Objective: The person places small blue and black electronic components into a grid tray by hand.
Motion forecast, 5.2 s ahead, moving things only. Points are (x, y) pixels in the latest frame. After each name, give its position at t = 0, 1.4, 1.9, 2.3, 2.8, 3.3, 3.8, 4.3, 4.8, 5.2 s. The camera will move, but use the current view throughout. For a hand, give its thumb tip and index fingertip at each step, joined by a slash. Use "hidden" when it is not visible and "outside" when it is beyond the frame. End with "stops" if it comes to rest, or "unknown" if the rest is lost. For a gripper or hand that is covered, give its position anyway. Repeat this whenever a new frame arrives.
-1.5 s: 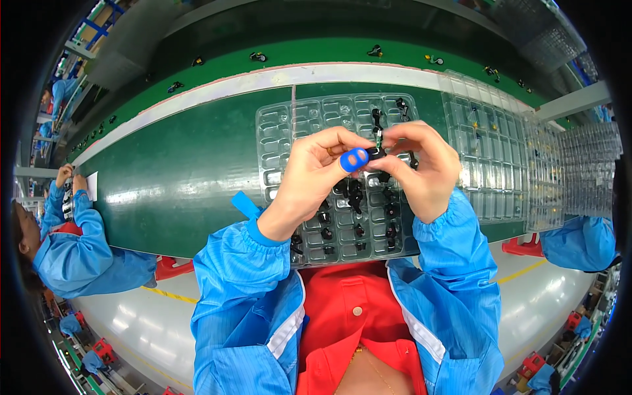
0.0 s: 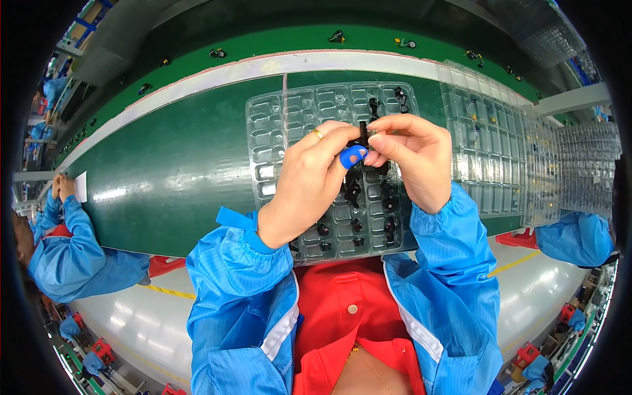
black earbud with circuit board: (363, 136) (307, 187) (224, 43) (202, 58) stops
black earbud shell: hidden hidden (355, 154) (358, 153) (348, 121) (333, 120) (346, 137) (352, 149) (359, 132) (368, 143)
small wired circuit module: (406, 43) (406, 43) (406, 43) (348, 31) (340, 143) (354, 148) (337, 155) (348, 151) (360, 142) (371, 147)
left hand: (354, 153)/(353, 134) (359, 159)/(365, 136) (235, 49)/(231, 38) (336, 147)/(352, 133) (339, 137)/(342, 123) (336, 124)/(342, 119) (339, 151)/(343, 130) (338, 154)/(345, 140) (359, 145)/(368, 142) (364, 157)/(365, 140)
right hand: (375, 140)/(369, 128) (364, 136)/(359, 125) (370, 37)/(366, 31) (366, 32)/(364, 27) (390, 118)/(379, 108) (383, 141)/(384, 129) (361, 159)/(363, 150) (359, 159)/(351, 139) (371, 141)/(365, 130) (382, 135)/(372, 133)

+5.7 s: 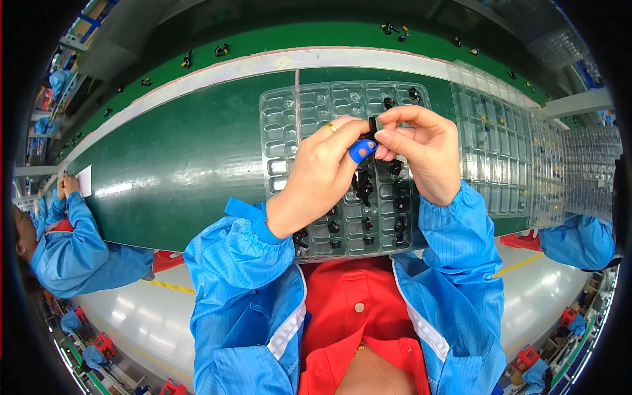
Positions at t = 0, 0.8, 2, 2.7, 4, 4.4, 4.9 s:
black earbud shell: (372, 128) (376, 140) (209, 51) stops
small wired circuit module: (377, 134) (378, 141) (208, 53) stops
black earbud shell: (345, 179) (345, 179) (345, 179) (359, 150) (386, 146) (386, 145) (380, 129)
small wired circuit module: (404, 34) (404, 34) (375, 30) (396, 102) (399, 152) (393, 145) (393, 130)
left hand: (367, 145)/(368, 130) (376, 161)/(378, 136) (328, 101)/(334, 89) (355, 153)/(355, 140) (374, 139)/(376, 129) (382, 155)/(386, 132) (370, 147)/(371, 129)
right hand: (383, 134)/(379, 118) (385, 133)/(377, 125) (376, 28)/(378, 23) (408, 111)/(403, 97) (399, 152)/(388, 137) (393, 140)/(386, 131) (397, 131)/(388, 130)

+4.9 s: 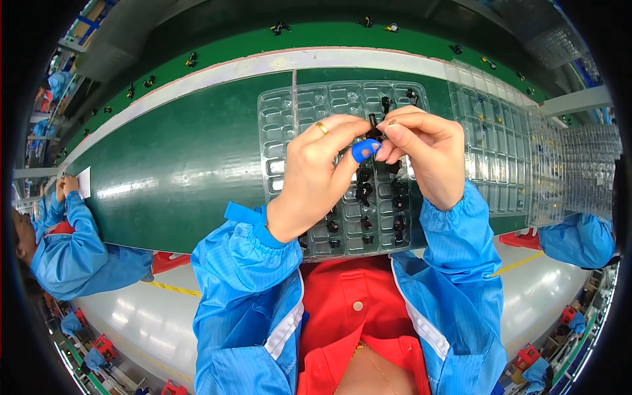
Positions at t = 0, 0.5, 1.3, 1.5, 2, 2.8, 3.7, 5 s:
black earbud shell: (373, 127) (372, 130) (375, 129) (377, 130) (372, 136) (303, 121) (294, 126) (210, 54)
small wired circuit module: (385, 128) (373, 130) (381, 141) (383, 142) (373, 152) (272, 148) (274, 143) (210, 52)
left hand: (364, 146)/(365, 128) (361, 147)/(364, 128) (358, 143)/(365, 123) (363, 146)/(370, 125) (374, 157)/(371, 126) (339, 132)/(340, 116) (325, 135)/(328, 113) (227, 55)/(227, 46)
right hand: (390, 130)/(382, 128) (384, 130)/(379, 118) (388, 130)/(374, 115) (388, 129)/(372, 113) (381, 133)/(371, 117) (344, 114)/(338, 97) (337, 115)/(339, 101) (298, 25)/(298, 13)

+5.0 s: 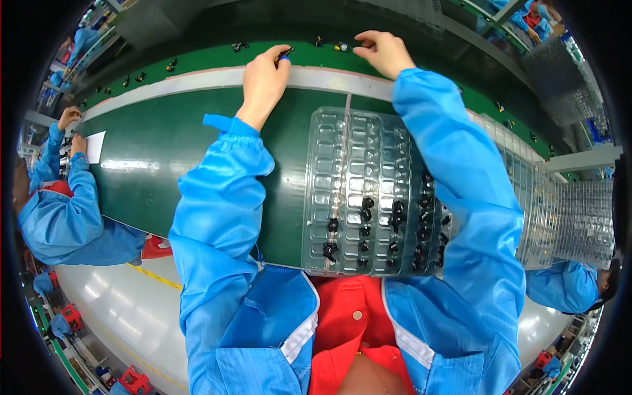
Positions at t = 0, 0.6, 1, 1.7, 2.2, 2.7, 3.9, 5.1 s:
black earbud shell: (283, 54) (265, 56) stops
small wired circuit module: (287, 52) (267, 56) stops
black earbud shell: (367, 202) (367, 202) (370, 221) (399, 159) (396, 162) (401, 163) (401, 174) (393, 158)
small wired circuit module: (342, 46) (381, 55) (426, 206) (408, 181) (402, 180) (403, 179) (399, 186) (399, 163)
left hand: (286, 59)/(286, 51) (357, 201)/(375, 191) (361, 215)/(377, 209) (398, 169)/(402, 150) (392, 171)/(394, 157) (392, 173)/(396, 158) (387, 180)/(397, 165) (394, 172)/(397, 161)
right hand: (355, 51)/(357, 39) (388, 47)/(379, 48) (440, 210)/(434, 197) (417, 193)/(423, 184) (413, 191)/(417, 183) (410, 186)/(420, 178) (412, 182)/(421, 173) (396, 59)/(397, 56)

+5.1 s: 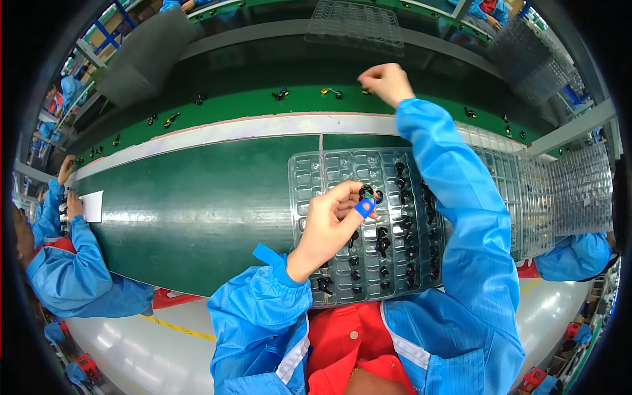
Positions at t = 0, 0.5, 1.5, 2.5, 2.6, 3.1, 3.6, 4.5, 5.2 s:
black earbud shell: (366, 192) (366, 192) (362, 191) (383, 210) (383, 209) (388, 200) (396, 206) (394, 196) (396, 204)
small wired circuit module: (372, 196) (372, 196) (368, 194) (387, 206) (387, 206) (393, 211) (402, 220) (398, 199) (402, 207)
small wired circuit module: (366, 91) (362, 87) (473, 126) (472, 141) stops
left hand: (369, 204)/(371, 192) (369, 205)/(372, 193) (366, 201)/(368, 189) (376, 218)/(382, 197) (375, 216)/(381, 198) (385, 214)/(395, 205) (393, 219)/(396, 209) (387, 208)/(387, 191) (391, 217)/(393, 197)
right hand: (359, 83)/(360, 79) (356, 70)/(356, 66) (470, 124)/(470, 127) (388, 220)/(388, 196) (387, 220)/(384, 198) (396, 211)/(395, 205) (405, 206)/(403, 206) (402, 199)/(398, 182) (401, 197)/(393, 186)

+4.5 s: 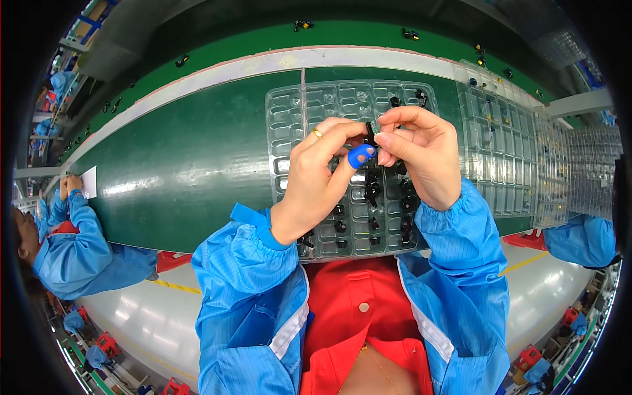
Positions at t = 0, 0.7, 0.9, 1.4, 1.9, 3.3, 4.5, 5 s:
black earbud shell: (370, 134) (374, 145) (372, 146) (370, 140) (306, 26) (227, 49) stops
small wired circuit module: (376, 138) (381, 148) (378, 148) (375, 145) (310, 24) (230, 48) stops
small wired circuit module: (481, 60) (481, 60) (481, 60) (481, 60) (481, 60) (389, 122) (371, 141) (376, 150)
black earbud shell: hidden hidden hidden (335, 211) (335, 211) (351, 101) (368, 130) (372, 143)
left hand: (365, 151)/(365, 129) (371, 161)/(372, 136) (373, 165)/(374, 136) (372, 153)/(378, 131) (304, 38)/(307, 24) (337, 94)/(350, 88) (354, 121)/(366, 126) (365, 137)/(372, 140)
right hand: (382, 138)/(379, 119) (382, 137)/(373, 123) (380, 134)/(373, 126) (378, 131)/(375, 120) (478, 61)/(477, 53) (410, 111)/(396, 103) (377, 143)/(383, 131) (379, 149)/(372, 134)

